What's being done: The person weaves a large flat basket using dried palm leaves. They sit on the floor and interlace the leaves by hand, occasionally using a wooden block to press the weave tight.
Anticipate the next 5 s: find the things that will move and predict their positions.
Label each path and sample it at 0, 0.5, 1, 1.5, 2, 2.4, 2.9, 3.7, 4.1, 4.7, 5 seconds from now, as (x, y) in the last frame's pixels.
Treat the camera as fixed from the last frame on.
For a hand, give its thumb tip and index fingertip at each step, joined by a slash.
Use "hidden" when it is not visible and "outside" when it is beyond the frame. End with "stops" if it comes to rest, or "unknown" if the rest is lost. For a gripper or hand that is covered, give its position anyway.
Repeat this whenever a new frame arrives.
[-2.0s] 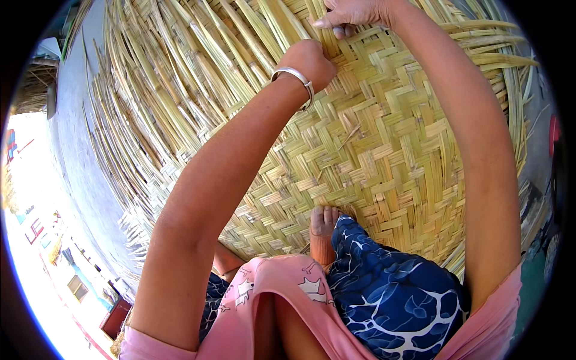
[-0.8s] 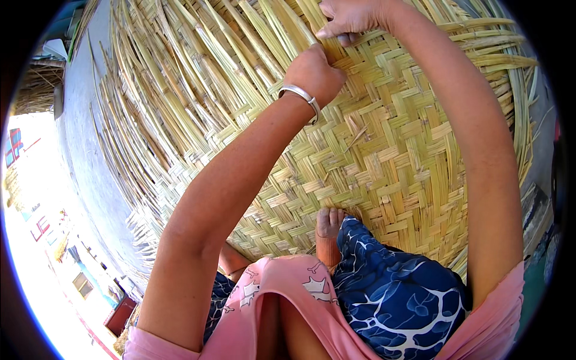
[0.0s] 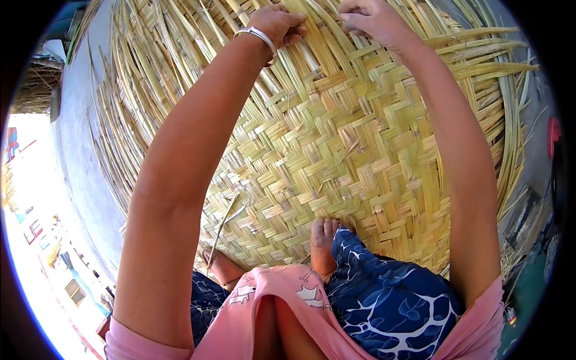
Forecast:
left hand: (300, 15)/(296, 17) (323, 40)/(294, 23) (332, 83)/(318, 74) (329, 77)/(319, 71) (361, 66)/(365, 47) (376, 56)/(370, 54) (356, 37)/(354, 42) (358, 39)/(352, 42) (359, 42)/(353, 44) (353, 48)/(355, 39) (351, 56)/(353, 44)
right hand: (339, 20)/(339, 20) (365, 50)/(376, 47) (357, 51)/(377, 46) (360, 55)/(378, 50) (385, 16)/(385, 11) (354, 16)/(361, 10) (353, 16)/(361, 14) (366, 16)/(363, 15) (364, 25)/(363, 19) (374, 33)/(372, 20) (389, 46)/(383, 25)

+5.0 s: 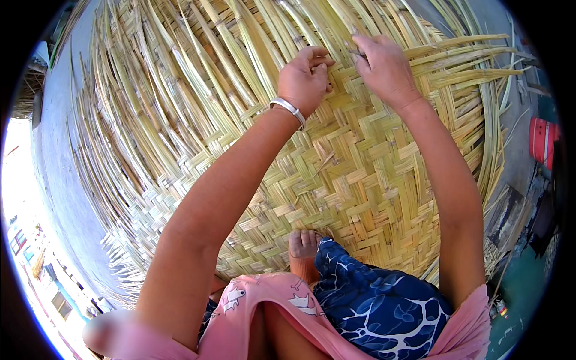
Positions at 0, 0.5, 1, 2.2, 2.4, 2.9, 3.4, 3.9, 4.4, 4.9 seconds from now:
left hand: (323, 67)/(325, 54) (325, 106)/(344, 84) (329, 108)/(341, 89) (154, 202)/(156, 189) (158, 226)/(158, 213) (180, 237)/(181, 224) (185, 246)/(182, 237) (186, 238)/(185, 230) (179, 247)/(178, 241) (175, 260)/(173, 253)
right hand: (361, 55)/(356, 34) (379, 60)/(377, 38) (357, 88)/(348, 70) (317, 146)/(311, 121) (316, 167)/(311, 144) (309, 167)/(305, 146) (166, 261)/(154, 201) unknown

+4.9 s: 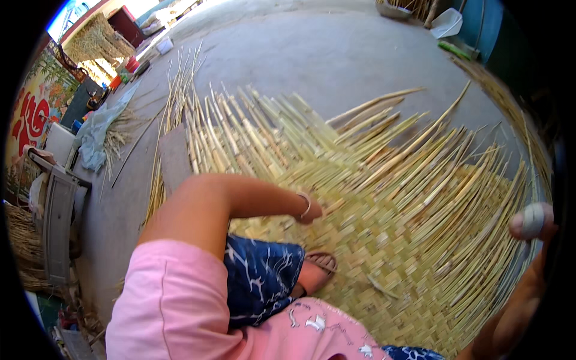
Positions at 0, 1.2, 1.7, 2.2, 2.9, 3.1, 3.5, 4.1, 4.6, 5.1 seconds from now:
flat wooden board: (176, 160) (176, 160) (176, 160) (176, 160) (176, 160) (176, 160) (176, 160) (176, 160) (171, 176) (179, 179)
left hand: (307, 222)/(310, 216) (231, 167)/(228, 168) (224, 155)/(219, 155) (217, 165)/(215, 166) (210, 167)/(209, 168) (211, 167)/(208, 166) (214, 164)/(212, 164) (201, 163)/(201, 164) (193, 172)/(182, 169) (187, 191)/(176, 199)
right hand: (522, 210)/(527, 157) (419, 275)/(423, 263) (432, 274)/(435, 264) (436, 277)/(440, 271) (440, 273)/(442, 268) (441, 275)/(444, 271) (441, 276)/(443, 272) (438, 272)/(442, 268) (442, 276)/(443, 272) (443, 272)/(446, 267)

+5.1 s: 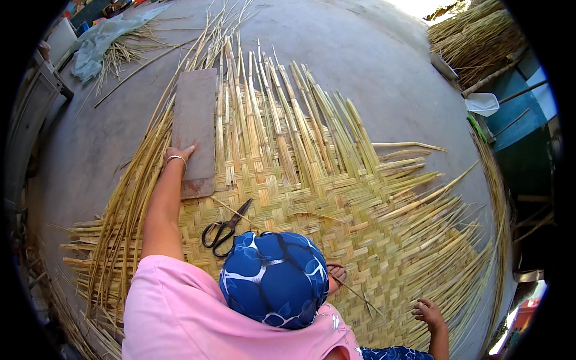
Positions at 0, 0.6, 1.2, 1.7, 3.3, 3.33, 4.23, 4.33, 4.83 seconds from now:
flat wooden board: (194, 132) (224, 163) (228, 194) (221, 203) (231, 191) stops
left hand: (192, 147)/(173, 151) (194, 166)/(193, 180) (185, 201)/(188, 211) (190, 192)/(186, 193) (210, 134)/(207, 136) (211, 132)/(207, 135) (212, 133)/(211, 133) (214, 133)/(211, 133) (214, 113)/(211, 114)
right hand: (419, 304)/(419, 300) (420, 305)/(419, 301) (418, 304)/(416, 301) (418, 303)/(416, 299) (421, 314)/(420, 312) (421, 314)/(420, 311) (428, 314)/(426, 313) (429, 313)/(426, 311) (428, 307)/(426, 305)

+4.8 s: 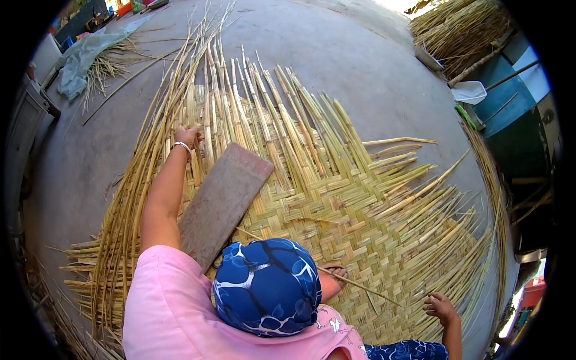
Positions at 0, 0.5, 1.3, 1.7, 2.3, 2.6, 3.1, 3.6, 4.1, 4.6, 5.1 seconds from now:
long dried palm leaf strip: (193, 139) (187, 108) (218, 20) (438, 130) (479, 237) (474, 235) (488, 246) (486, 237) (489, 245) (493, 262) (491, 240)
left hand: (199, 124)/(197, 126) (180, 48)/(185, 51) outside (489, 119)/(477, 125) (468, 235)/(456, 239) (460, 233)/(451, 235) (448, 215)/(439, 215) (442, 214)/(437, 216) (449, 233)/(442, 231) (429, 155)/(425, 155) (436, 219)/(446, 194)
right hand: (432, 297)/(430, 295) (432, 293)/(430, 290) (424, 278)/(422, 271) (465, 240)/(457, 225) (490, 235)/(482, 225) (488, 235)/(478, 226) (480, 238)/(469, 227) (478, 231)/(466, 223) (486, 239)/(476, 232) (472, 264)/(454, 273) (450, 242)/(439, 240)

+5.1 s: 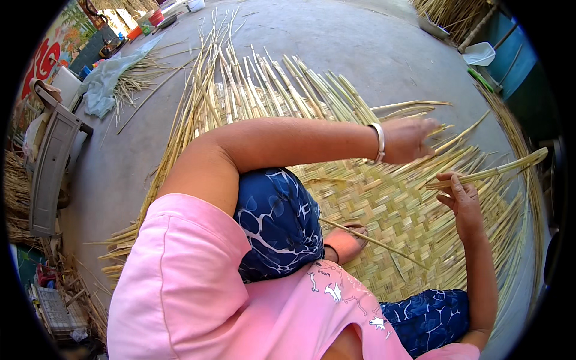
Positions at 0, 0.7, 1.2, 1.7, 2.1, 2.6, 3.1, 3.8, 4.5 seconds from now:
long dried palm leaf strip: (504, 168) (493, 178) (459, 224) (476, 334) (462, 359) (458, 350) (459, 352) (465, 337) (462, 343)
left hand: (431, 149)/(437, 123) (412, 187)/(405, 193) (372, 195)/(365, 195) (419, 222)/(414, 219) (449, 310)/(446, 306) (461, 311)/(460, 305) (473, 303)/(471, 298) (459, 307)/(458, 304) (459, 324)/(463, 321)
right hand: (458, 176)/(446, 177) (473, 174)/(470, 169) (498, 237)/(496, 235) unknown

